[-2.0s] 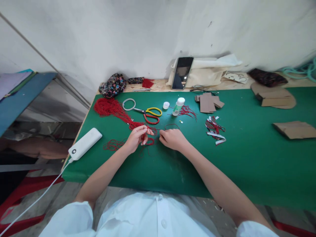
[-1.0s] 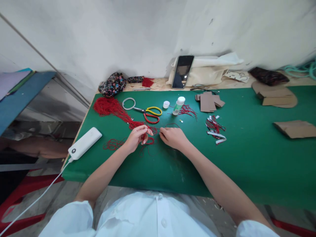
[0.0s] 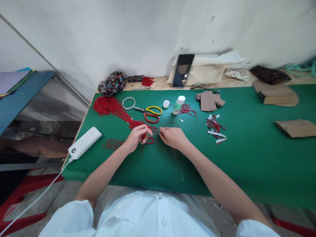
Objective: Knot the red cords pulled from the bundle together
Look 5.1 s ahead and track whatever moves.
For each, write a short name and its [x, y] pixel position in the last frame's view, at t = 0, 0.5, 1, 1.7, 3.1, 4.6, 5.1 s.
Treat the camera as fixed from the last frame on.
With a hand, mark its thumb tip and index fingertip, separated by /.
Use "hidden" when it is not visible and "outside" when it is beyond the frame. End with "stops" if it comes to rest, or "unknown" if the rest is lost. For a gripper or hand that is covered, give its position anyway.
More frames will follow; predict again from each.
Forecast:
left hand: [149, 128]/[148, 133] [149, 128]/[147, 132] [149, 128]/[147, 132] [147, 127]/[145, 131] [149, 128]/[147, 132] [158, 136]/[152, 140] [157, 135]/[153, 139]
right hand: [160, 133]/[162, 133] [160, 133]/[162, 133] [166, 124]/[170, 130] [180, 113]/[184, 123] [154, 134]/[155, 136] [154, 142]/[152, 143] [156, 136]/[154, 136]

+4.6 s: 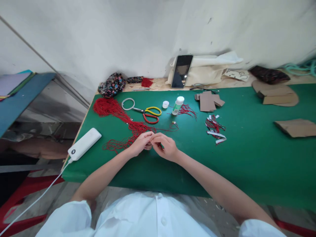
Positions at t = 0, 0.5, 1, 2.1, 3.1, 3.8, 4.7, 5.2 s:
left hand: [157, 136]/[151, 140] [156, 136]/[152, 140] [155, 134]/[151, 139] [155, 135]/[151, 139] [153, 129]/[151, 135] [154, 132]/[152, 138] [145, 127]/[145, 134] [128, 124]/[127, 130]
right hand: [153, 142]/[151, 144] [155, 136]/[154, 137] [156, 134]/[156, 136] [153, 134]/[154, 135] [153, 135]/[153, 135] [154, 133]/[155, 135] [149, 140]/[147, 143] [158, 129]/[169, 137]

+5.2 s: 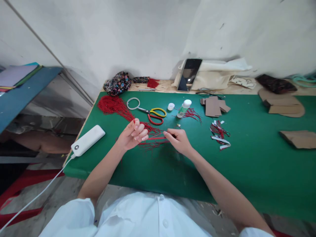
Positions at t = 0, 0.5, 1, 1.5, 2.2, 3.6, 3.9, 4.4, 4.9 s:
loose red cord strands: [154, 139] [163, 131] [174, 131] [160, 140] stops
left hand: [137, 123]/[135, 129] [131, 114]/[130, 121] [131, 114]/[130, 120] [143, 120]/[140, 127] [147, 123]/[145, 128] [152, 128]/[149, 133] stops
right hand: [164, 131]/[174, 139] [209, 115]/[214, 127] [290, 106]/[256, 126] [169, 128]/[174, 131] [159, 128]/[160, 129] [163, 129]/[163, 131] [168, 126]/[166, 127] [163, 129]/[162, 129] [164, 129]/[164, 131]

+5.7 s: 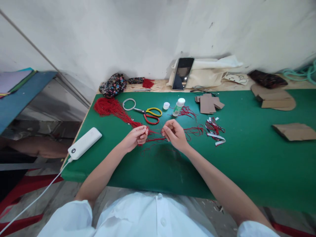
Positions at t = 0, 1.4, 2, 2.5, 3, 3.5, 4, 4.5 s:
left hand: [148, 129]/[146, 133] [148, 129]/[145, 134] [148, 129]/[146, 135] [149, 130]/[146, 135] [149, 129]/[147, 135] [153, 131]/[151, 137] stops
right hand: [164, 126]/[166, 128] [158, 131]/[157, 131] [157, 133]/[156, 133] [155, 135]/[154, 135] [156, 134]/[155, 135] [156, 133]/[163, 134] [156, 134]/[163, 135] [161, 128]/[167, 129]

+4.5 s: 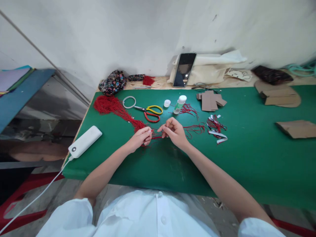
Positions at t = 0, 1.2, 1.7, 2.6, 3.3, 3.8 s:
left hand: [155, 130]/[149, 135] [132, 115]/[129, 120] [115, 109]/[114, 115] [120, 110]/[120, 116] [141, 120]/[139, 125] [154, 129]/[150, 135]
right hand: [162, 126]/[168, 127] [210, 109]/[217, 106] [242, 109]/[252, 104] [276, 109]/[283, 107] [164, 129]/[160, 130] [153, 135]/[149, 132]

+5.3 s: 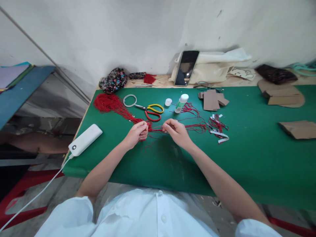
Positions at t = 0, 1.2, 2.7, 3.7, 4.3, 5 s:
left hand: [149, 125]/[145, 129] [147, 124]/[148, 131] [148, 127]/[148, 133] [142, 118]/[139, 124] [155, 129]/[152, 135] [158, 131]/[155, 137]
right hand: [163, 124]/[164, 128] [164, 127]/[164, 129] [166, 125]/[165, 126] [172, 121]/[172, 122] [161, 130]/[162, 132] [161, 131]/[163, 130]

